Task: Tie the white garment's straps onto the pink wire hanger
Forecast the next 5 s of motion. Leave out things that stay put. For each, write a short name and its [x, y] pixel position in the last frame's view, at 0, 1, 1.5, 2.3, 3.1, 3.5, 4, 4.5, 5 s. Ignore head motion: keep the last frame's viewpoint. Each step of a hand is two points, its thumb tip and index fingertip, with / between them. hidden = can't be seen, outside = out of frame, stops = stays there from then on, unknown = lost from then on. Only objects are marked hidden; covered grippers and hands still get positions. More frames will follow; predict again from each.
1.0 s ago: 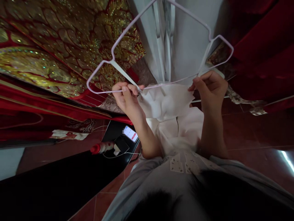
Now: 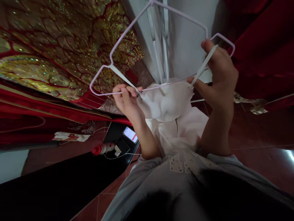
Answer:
pink wire hanger: [162, 49] [156, 50] [155, 50] [143, 51] [151, 50] [158, 51] [161, 49] stops
white garment with straps: [171, 115] [164, 116] [165, 116] [162, 117] [168, 115] [165, 118] stops
left hand: [121, 86]/[123, 88] [81, 93]/[92, 80] [73, 98]/[70, 77] [111, 88]/[120, 87] [119, 87]/[123, 92] [125, 88]/[128, 91] [107, 105]/[116, 112] [98, 98]/[101, 91] [115, 73]/[95, 68]
right hand: [184, 85]/[195, 52] [167, 91]/[169, 87] [169, 91]/[169, 88] [167, 93]/[168, 86] unknown

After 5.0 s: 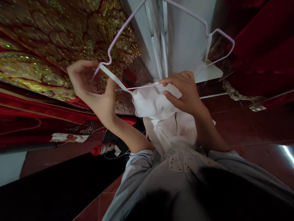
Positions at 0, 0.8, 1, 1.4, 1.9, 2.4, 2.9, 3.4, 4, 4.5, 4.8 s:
pink wire hanger: [162, 47] [160, 47] [162, 45] [161, 46] [159, 47] [166, 45] [168, 44] [170, 45] [166, 46] stops
left hand: [113, 71]/[92, 66] [119, 82]/[122, 86] [125, 83]/[125, 87] [128, 81]/[127, 82] [129, 81]/[129, 86] [129, 80]/[129, 88] [131, 81]/[132, 88] [130, 80]/[131, 87] [130, 81]/[131, 89] [130, 83]/[130, 88] [128, 84]/[132, 91]
right hand: [164, 93]/[159, 86] [177, 85]/[174, 72] [175, 79]/[172, 75] [177, 72]/[176, 74] [198, 72]/[206, 61] [190, 73]/[188, 72] [194, 71]/[190, 71] [189, 77]/[182, 78] [185, 77]/[177, 81] [184, 77]/[176, 82] [183, 75]/[176, 82]

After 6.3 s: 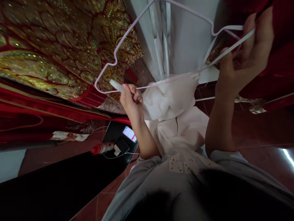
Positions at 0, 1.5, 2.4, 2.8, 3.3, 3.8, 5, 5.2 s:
pink wire hanger: [168, 47] [176, 47] [179, 50] [183, 45] [177, 47] [174, 47] [169, 48] [167, 49]
white garment with straps: [173, 113] [167, 116] [168, 117] [168, 117] [167, 117] [168, 116] [173, 115] [170, 117]
left hand: [117, 77]/[133, 94] [120, 95]/[126, 97] [114, 98]/[111, 89] [127, 91]/[122, 84] [118, 85]/[103, 80] [120, 84]/[107, 80] [122, 83]/[124, 87] [124, 84]/[122, 83]
right hand: [224, 55]/[266, 15] [175, 80]/[171, 82] [172, 87]/[168, 85] [172, 89]/[170, 91] [174, 87]/[173, 92] [173, 89]/[171, 93] [196, 63]/[201, 41] [166, 92]/[161, 85]

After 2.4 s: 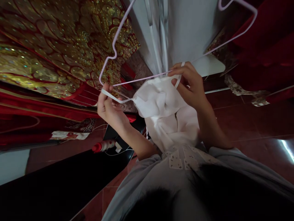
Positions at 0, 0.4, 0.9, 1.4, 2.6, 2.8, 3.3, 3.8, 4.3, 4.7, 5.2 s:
pink wire hanger: [177, 38] [182, 32] [175, 34] [171, 34] [167, 36] [164, 37] [163, 38] [163, 37] [156, 37] [154, 37] [158, 37]
left hand: [110, 95]/[106, 86] [123, 87]/[118, 79] [113, 80]/[96, 76] [114, 79]/[100, 75] [117, 79]/[119, 83] [119, 79]/[117, 78] [120, 83]/[122, 83] [96, 82]/[88, 75] [121, 73]/[126, 77] [120, 76]/[125, 78] [119, 77]/[124, 79]
right hand: [171, 81]/[167, 79] [170, 83]/[168, 85] [172, 81]/[172, 86] [172, 83]/[170, 88] [196, 52]/[203, 25] [164, 87]/[159, 79] [163, 85]/[157, 79] [163, 86]/[158, 79] [181, 69]/[184, 62] [179, 76]/[177, 66] [193, 62]/[191, 74]

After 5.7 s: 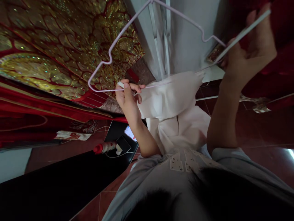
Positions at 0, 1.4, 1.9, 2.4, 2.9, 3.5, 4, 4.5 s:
pink wire hanger: [161, 48] [148, 49] [168, 48] [167, 47] [171, 46] [166, 47] stops
white garment with straps: [174, 112] [163, 116] [166, 115] [168, 116] [174, 114] [173, 115] [171, 118] [169, 118]
left hand: [125, 77]/[127, 83] [86, 83]/[78, 77] [113, 67]/[106, 70] [110, 81]/[102, 78] [122, 88]/[113, 85] [120, 89]/[112, 85] [122, 84]/[115, 85] [123, 91]/[138, 97]
right hand: [232, 42]/[263, 8] [174, 89]/[175, 73] [179, 83]/[189, 62] [176, 85]/[187, 62] [230, 63]/[254, 41] [194, 68]/[216, 39] [167, 94]/[163, 86] [162, 94]/[161, 86]

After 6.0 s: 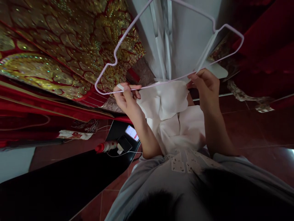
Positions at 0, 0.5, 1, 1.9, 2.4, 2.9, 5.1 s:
pink wire hanger: [169, 45] [172, 45] [174, 45] [172, 45] [164, 46] [173, 46] [158, 46]
left hand: [124, 86]/[125, 88] [126, 87]/[126, 89] [127, 87]/[126, 89] [120, 91]/[121, 89] [100, 98]/[95, 90] [109, 76]/[105, 77] [109, 83]/[111, 88]
right hand: [191, 77]/[191, 81] [205, 67]/[201, 54] [204, 62]/[244, 11] [182, 82]/[184, 65] [180, 81]/[185, 63] [180, 82]/[186, 64] [185, 64]/[204, 28]

